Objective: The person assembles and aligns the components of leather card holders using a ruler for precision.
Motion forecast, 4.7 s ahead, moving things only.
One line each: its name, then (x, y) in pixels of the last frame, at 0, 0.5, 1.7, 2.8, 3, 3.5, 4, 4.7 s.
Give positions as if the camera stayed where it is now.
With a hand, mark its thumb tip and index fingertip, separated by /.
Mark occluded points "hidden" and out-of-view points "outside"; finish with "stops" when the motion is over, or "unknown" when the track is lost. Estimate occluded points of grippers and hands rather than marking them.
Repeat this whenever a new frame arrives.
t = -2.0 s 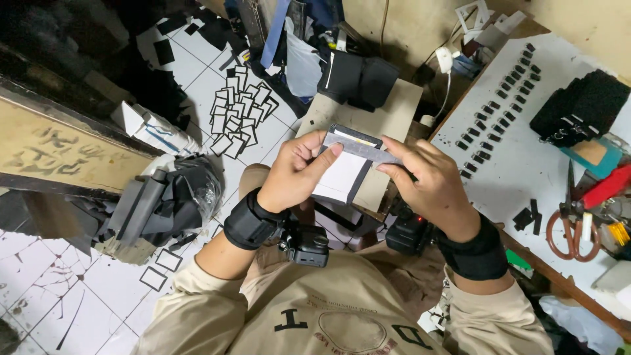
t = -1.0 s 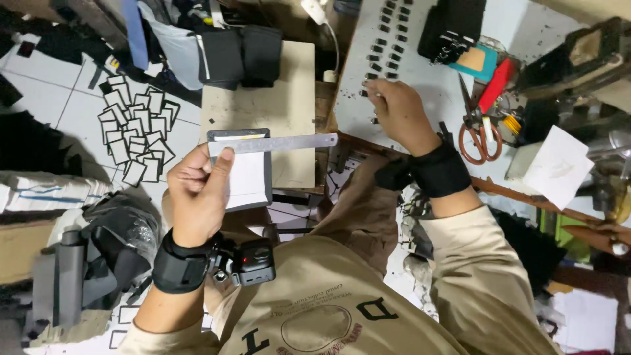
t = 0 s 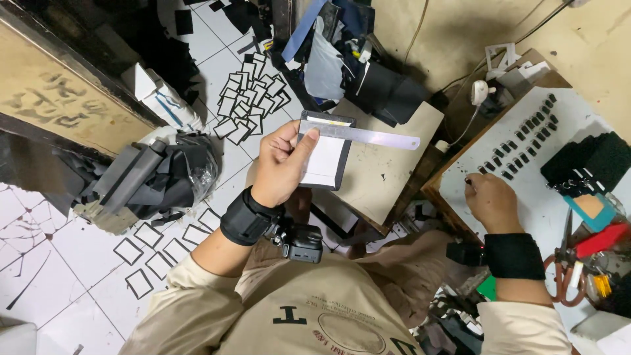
black leather card holder with white panel: (323, 151) (330, 155) (338, 160) (343, 166) stops
steel ruler: (360, 136) (365, 141) (372, 149) (372, 153) (371, 153) (370, 153) stops
small black tab with metal ring: (468, 180) (468, 176) (448, 145) (372, 131) (367, 132) (362, 133) stops
left hand: (314, 133)/(323, 128) (320, 136)/(329, 132) (329, 142)/(338, 138) (336, 147)/(347, 143) stops
right hand: (468, 186)/(469, 181) (467, 179)/(468, 172) (438, 154)/(437, 144) (370, 131)/(370, 124) (366, 130)/(366, 126) (362, 132)/(363, 129) stops

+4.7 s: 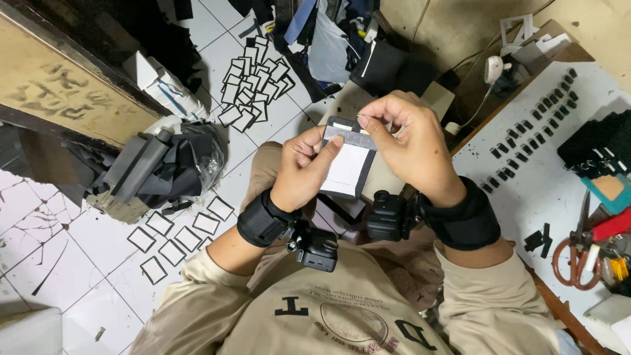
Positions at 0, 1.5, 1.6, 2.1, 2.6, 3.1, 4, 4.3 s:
black leather card holder with white panel: (347, 159) (345, 158) (345, 158) (346, 159) (345, 156) (347, 140) (379, 158) (375, 164)
steel ruler: (370, 142) (367, 143) (367, 143) (368, 143) (377, 142) (408, 139) hidden hidden
small black tab with metal ring: (356, 125) (355, 126) (355, 126) (355, 127) (354, 121) (354, 106) (390, 116) (381, 122)
left hand: (339, 141)/(349, 134) (337, 140)/(347, 133) (337, 141)/(348, 134) (338, 141)/(349, 134) (335, 138)/(345, 130) (335, 126)/(348, 118) (374, 112)/(386, 115) (371, 111)/(381, 125)
right hand: (362, 120)/(364, 117) (362, 120)/(364, 118) (362, 120)/(365, 118) (362, 121)/(365, 119) (363, 139)/(373, 113) (374, 152)/(378, 137) (407, 138)/(405, 148) (397, 144)/(395, 149)

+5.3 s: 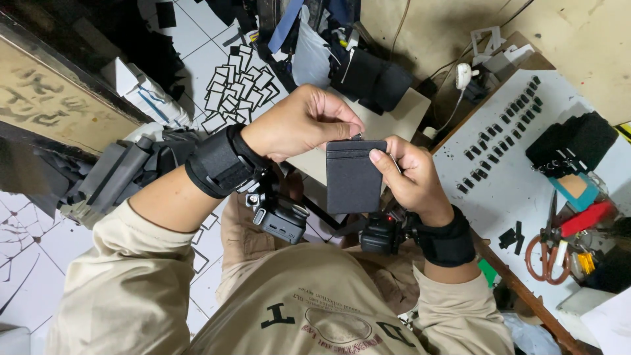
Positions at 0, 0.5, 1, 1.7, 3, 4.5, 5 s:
black leather card holder with white panel: (355, 177) (358, 175) (361, 173) (361, 176) (363, 171) (367, 159) (363, 163)
small black tab with metal ring: (357, 137) (361, 136) (361, 132) (359, 136) (366, 128) (379, 118) (377, 122)
left hand: (355, 130)/(362, 131) (357, 133)/(362, 132) (355, 121)/(365, 126) (352, 148)/(364, 132) (353, 130)/(364, 122) (371, 142)/(376, 138) (372, 138)/(376, 127)
right hand: (375, 154)/(374, 161) (377, 152)/(373, 155) (379, 150)/(375, 154) (375, 152)/(374, 156) (383, 146)/(392, 164) (393, 138)/(387, 142) (390, 143)/(384, 148)

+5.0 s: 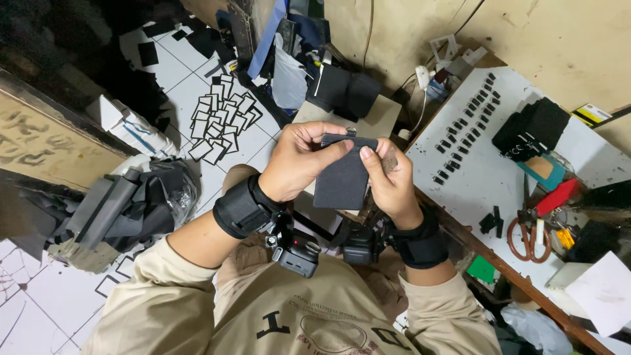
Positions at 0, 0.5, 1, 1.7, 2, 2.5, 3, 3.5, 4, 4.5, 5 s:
black leather card holder with white panel: (343, 172) (338, 177) (367, 195) (468, 215) (534, 202) (567, 186) (596, 104) (548, 115) (553, 116) (553, 116) hidden
steel ruler: (389, 161) hidden hidden hidden hidden (558, 244) (519, 235) (504, 233) (503, 225) (461, 204) (397, 206)
small black tab with metal ring: (351, 132) (349, 137) (381, 155) (485, 180) (551, 190) (543, 216) (566, 127) (529, 129) (537, 131) (537, 131) hidden
left hand: (348, 147)/(351, 137) (346, 150)/(349, 145) (375, 165)/(378, 160) (461, 186)/(460, 188) (492, 200)/(488, 186) (514, 170)/(514, 157) (567, 91)/(565, 88) (531, 102)/(516, 96) (516, 106)/(518, 103) (367, 89)/(353, 101) (217, 147)/(219, 155)
right hand: (365, 150)/(361, 155) (363, 155)/(364, 166) (391, 173)/(393, 189) (473, 197)/(466, 205) (527, 206)/(519, 208) (550, 221)/(554, 210) (511, 235)/(513, 227) (496, 234)/(497, 228) (491, 226)/(490, 222) (453, 220)/(455, 212) (398, 223)/(401, 213)

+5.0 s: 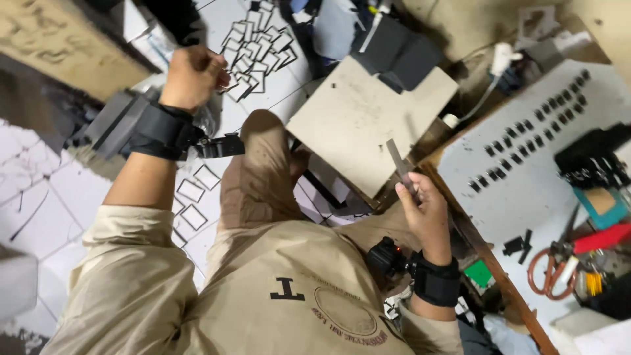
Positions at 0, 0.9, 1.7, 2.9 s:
steel ruler: (402, 170) (373, 138) (292, 42) outside
left hand: (222, 58)/(224, 68) (166, 150)/(168, 152) (106, 129)/(114, 135) (224, 60)/(219, 57)
right hand: (399, 187)/(405, 177) (368, 149)/(374, 148) (291, 55)/(299, 56) outside

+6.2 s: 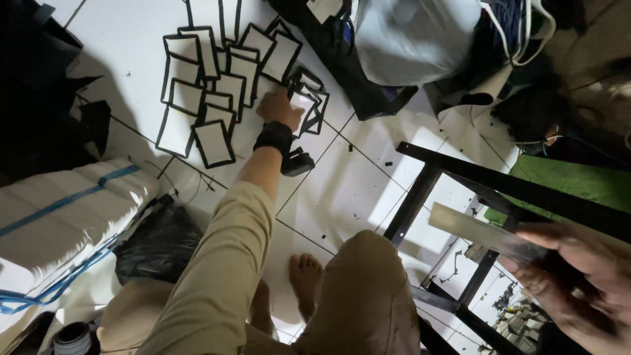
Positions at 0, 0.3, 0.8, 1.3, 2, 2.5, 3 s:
steel ruler: (498, 240) (472, 217) outside outside outside hidden hidden
bunch of black-edged white card holder panels: (306, 104) (303, 105) (505, 147) outside outside hidden hidden
left hand: (302, 111)/(284, 92) (302, 114)/(286, 91) (501, 166)/(511, 120) outside outside unknown
right hand: (568, 243)/(559, 223) (504, 252)/(503, 215) outside outside outside unknown

